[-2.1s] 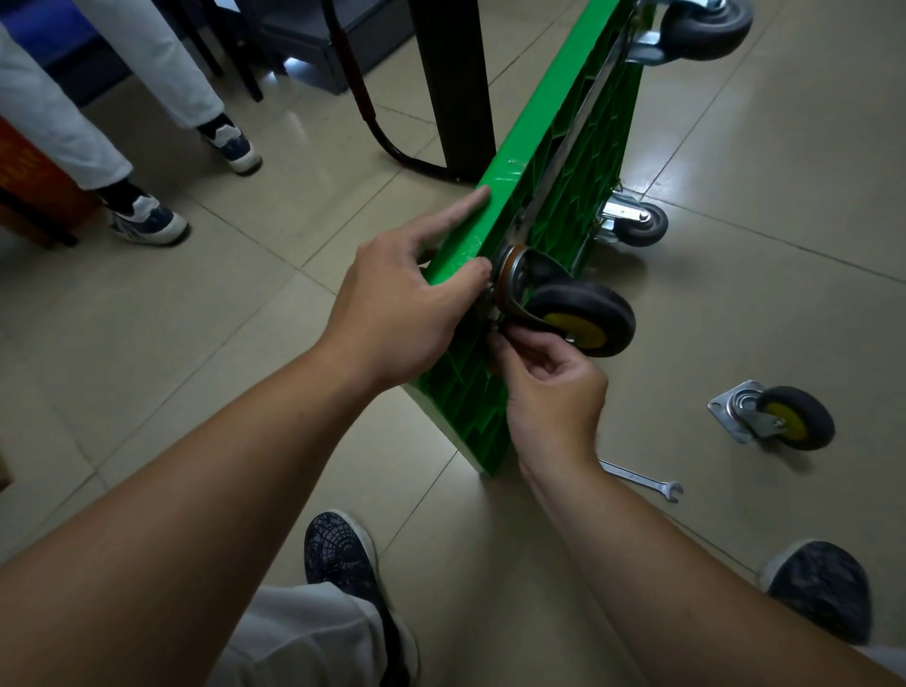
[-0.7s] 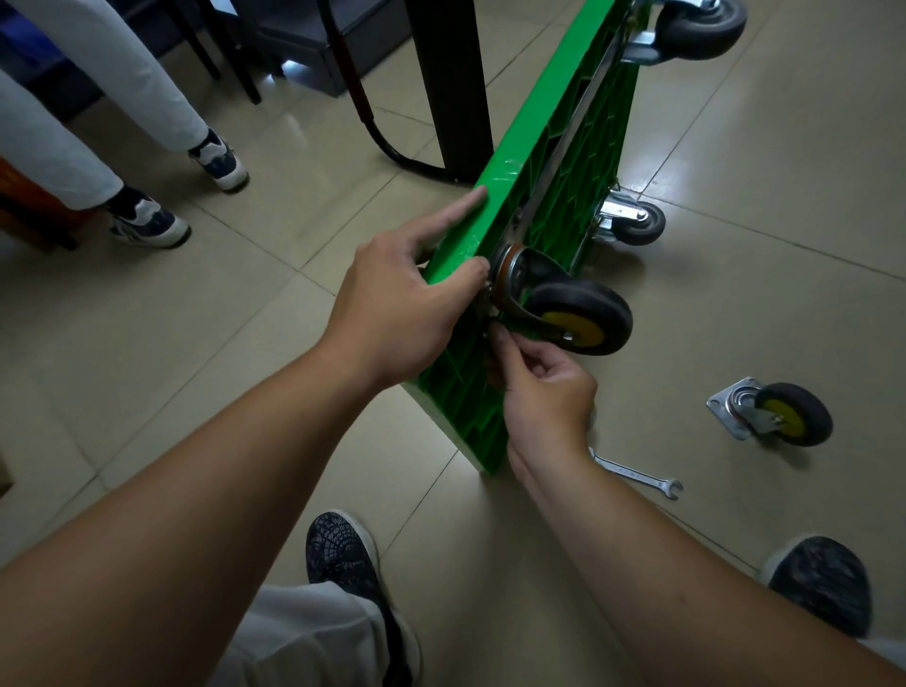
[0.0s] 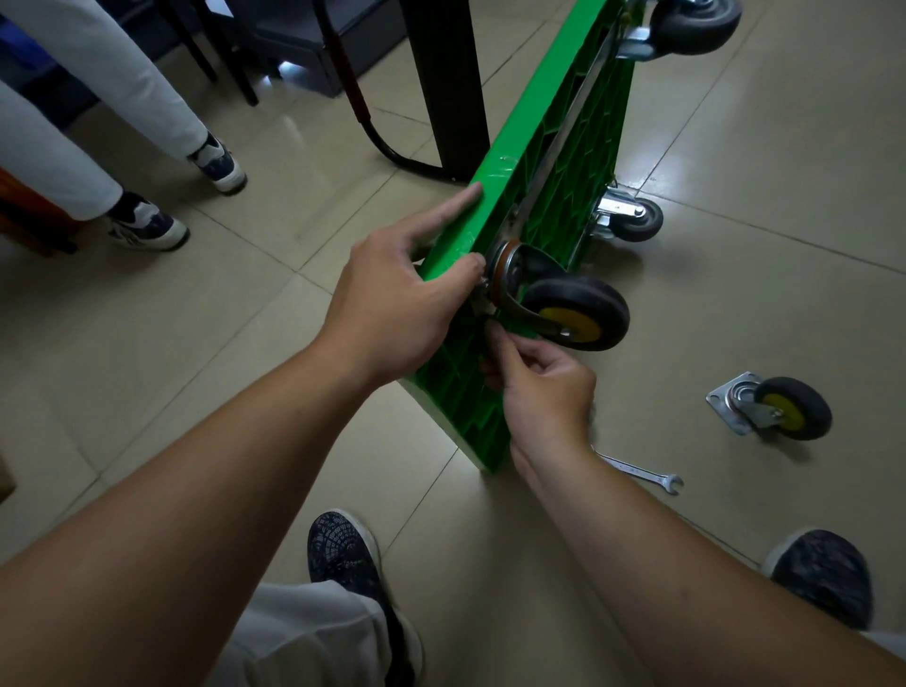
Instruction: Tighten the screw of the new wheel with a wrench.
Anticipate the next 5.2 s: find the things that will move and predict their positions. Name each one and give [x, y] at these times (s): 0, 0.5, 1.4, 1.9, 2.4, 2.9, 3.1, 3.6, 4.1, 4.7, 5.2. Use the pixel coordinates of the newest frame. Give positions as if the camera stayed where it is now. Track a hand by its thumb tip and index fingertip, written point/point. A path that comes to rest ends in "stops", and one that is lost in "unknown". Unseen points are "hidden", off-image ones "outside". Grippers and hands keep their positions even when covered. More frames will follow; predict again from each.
silver open-end wrench: [633, 470] [633, 470] [633, 470] [633, 470] [633, 470] [615, 500] [611, 497] [563, 383] [516, 354] [478, 428] [551, 381]
right hand: [495, 329]/[495, 336] [482, 349]/[489, 344] [480, 356]/[498, 329] [495, 380]/[494, 378] [626, 495]/[631, 450] [626, 540]/[638, 525] [625, 528]/[626, 528] [543, 406]/[532, 379] [511, 374]/[496, 360] [472, 385]/[453, 417] [538, 400]/[533, 355]

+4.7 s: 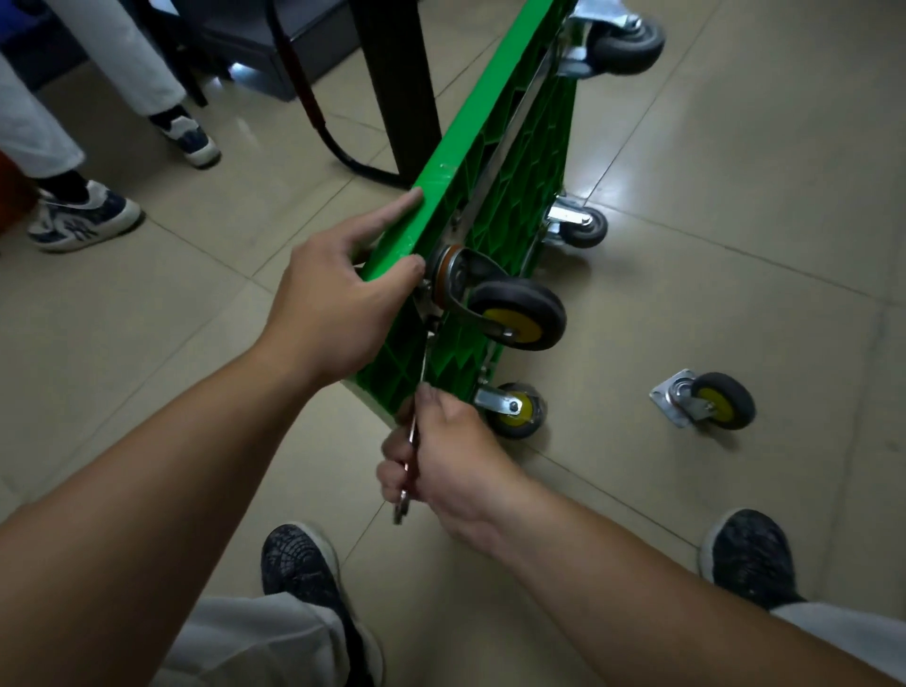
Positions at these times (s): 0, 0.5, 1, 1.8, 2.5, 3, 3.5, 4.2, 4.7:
silver open-end wrench: [415, 422] [488, 377] [457, 366] [462, 357] [450, 360] [435, 384] [466, 355] [452, 376] [453, 390]
small steel hex nut: [432, 324] [438, 324] [438, 324] [438, 324] [440, 324] [442, 313] [444, 318] [446, 320] [447, 305]
left hand: [421, 251]/[418, 177] [422, 247]/[419, 173] [419, 254]/[417, 182] [423, 252]/[419, 182] [421, 251]/[416, 183] [430, 245]/[429, 174] [432, 243]/[430, 171] [429, 244]/[426, 172] [436, 241]/[433, 164]
right hand: [423, 385]/[404, 417] [490, 399]/[483, 355] [462, 399]/[463, 359] [459, 387]/[454, 352] [451, 390]/[448, 354] [440, 352]/[440, 343] [466, 382]/[469, 343] [444, 389]/[444, 354] [452, 372]/[457, 343]

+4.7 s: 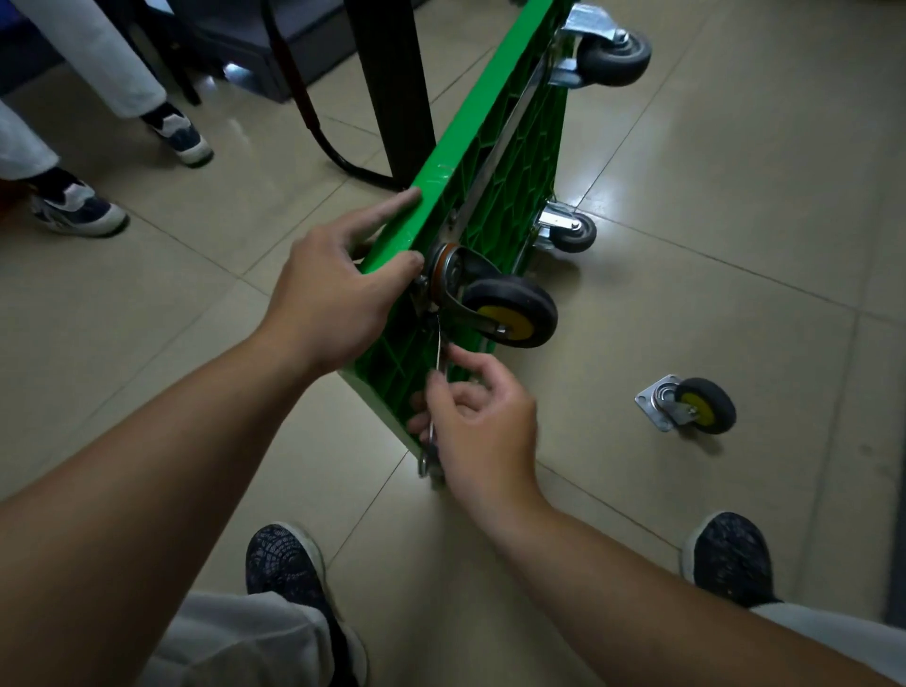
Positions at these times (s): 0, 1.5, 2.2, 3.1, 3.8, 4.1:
silver open-end wrench: [436, 385] [431, 375] [460, 367] [412, 389] [446, 360] [451, 357]
right hand: [437, 372]/[443, 345] [430, 384]/[424, 370] [465, 383]/[464, 354] [422, 360]/[405, 353] [454, 372]/[457, 332] [458, 369]/[458, 334]

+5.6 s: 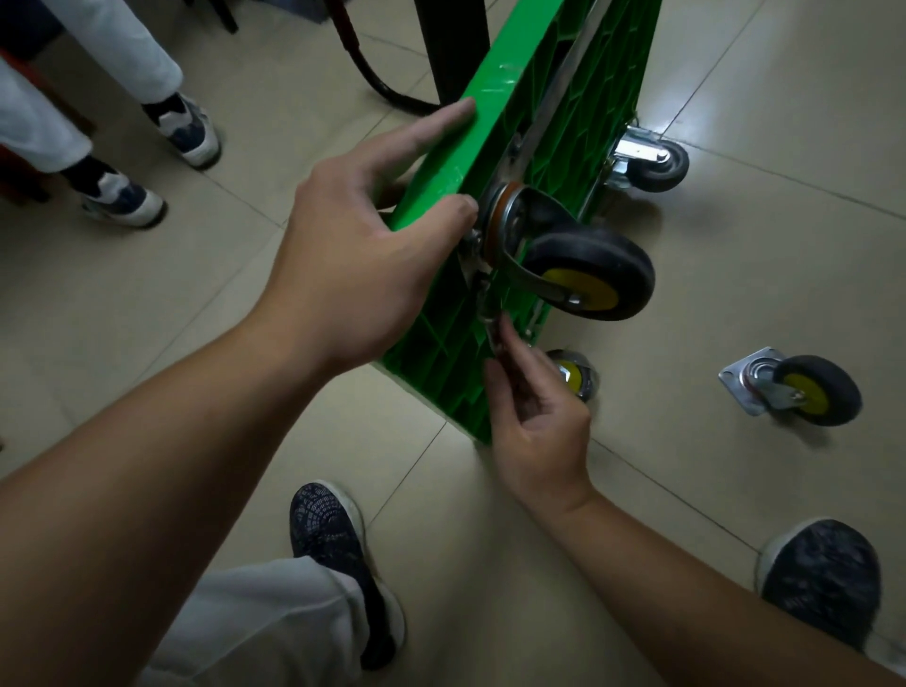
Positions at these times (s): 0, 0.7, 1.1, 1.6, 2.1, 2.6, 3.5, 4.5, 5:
silver open-end wrench: [494, 343] [463, 364] [513, 356] [502, 327] [460, 371] [514, 331] [455, 356] [490, 315] [482, 379]
left hand: [468, 193]/[465, 87] [477, 192]/[475, 86] [478, 187]/[477, 75] [462, 191]/[459, 93] [477, 188]/[478, 84] [473, 188]/[471, 81] [475, 190]/[471, 90] [465, 184]/[464, 82] [479, 187]/[480, 75]
right hand: [494, 367]/[511, 317] [479, 312]/[455, 337] [521, 374]/[529, 322] [506, 333]/[511, 294] [471, 320]/[451, 331] [516, 346]/[524, 306] [466, 299]/[451, 317] [483, 328]/[476, 338] [484, 298]/[458, 344]

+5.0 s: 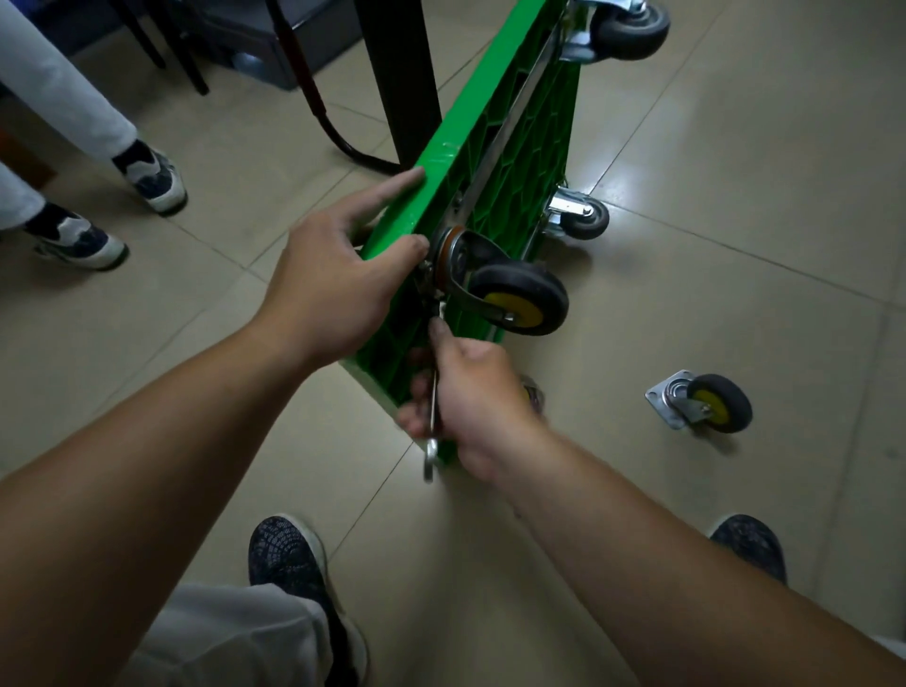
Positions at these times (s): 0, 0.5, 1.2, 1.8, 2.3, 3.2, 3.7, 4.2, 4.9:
silver open-end wrench: [435, 385] [461, 340] [429, 381] [428, 354] [451, 328] [435, 372] [448, 327] [438, 329] [470, 362]
right hand: [434, 319]/[414, 357] [466, 349]/[456, 355] [431, 330]/[410, 358] [428, 365]/[415, 398] [451, 334]/[445, 334] [430, 380]/[416, 426] [445, 331]/[447, 324] [427, 337]/[416, 373] [470, 368]/[465, 407]

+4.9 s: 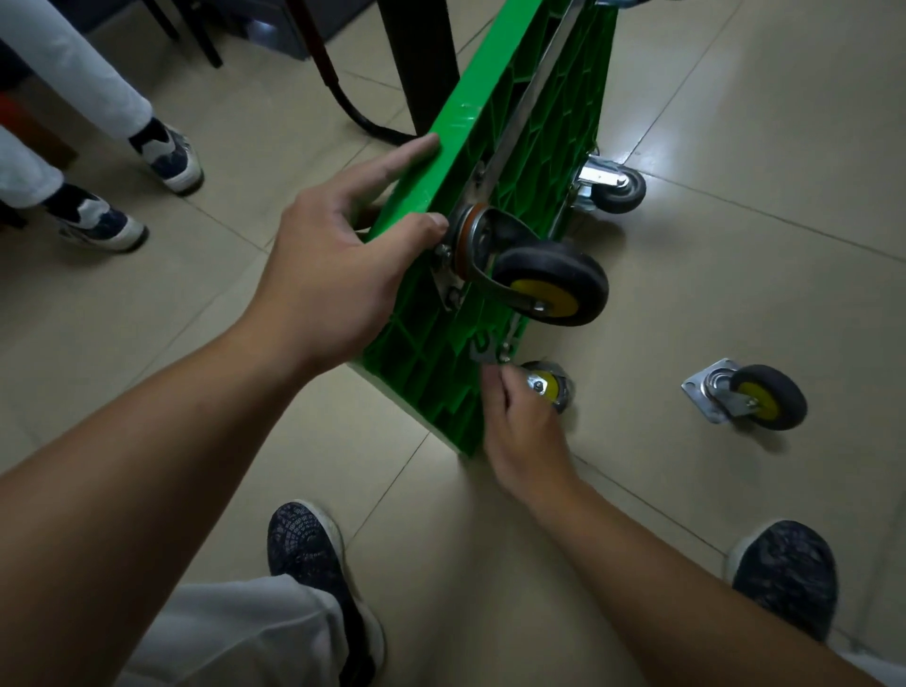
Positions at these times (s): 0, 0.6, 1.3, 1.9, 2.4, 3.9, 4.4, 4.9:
silver open-end wrench: [487, 357] [467, 319] [458, 315] [471, 339] [583, 475] [595, 482] stops
small steel hex nut: [540, 502] [540, 502] [540, 502] [540, 502] [540, 502] [540, 494] [522, 433] [473, 267]
left hand: [439, 210]/[434, 121] [431, 216]/[429, 135] [438, 206]/[431, 120] [439, 206]/[431, 123] [437, 206]/[428, 121] [436, 213]/[425, 138] [421, 254]/[441, 126] [391, 368]/[370, 224]
right hand: [487, 365]/[481, 405] [467, 318]/[458, 330] [456, 320]/[440, 371] [469, 356]/[470, 364] [586, 497]/[580, 477] [544, 496]/[546, 495] [600, 330]/[609, 333] [480, 280]/[489, 263]

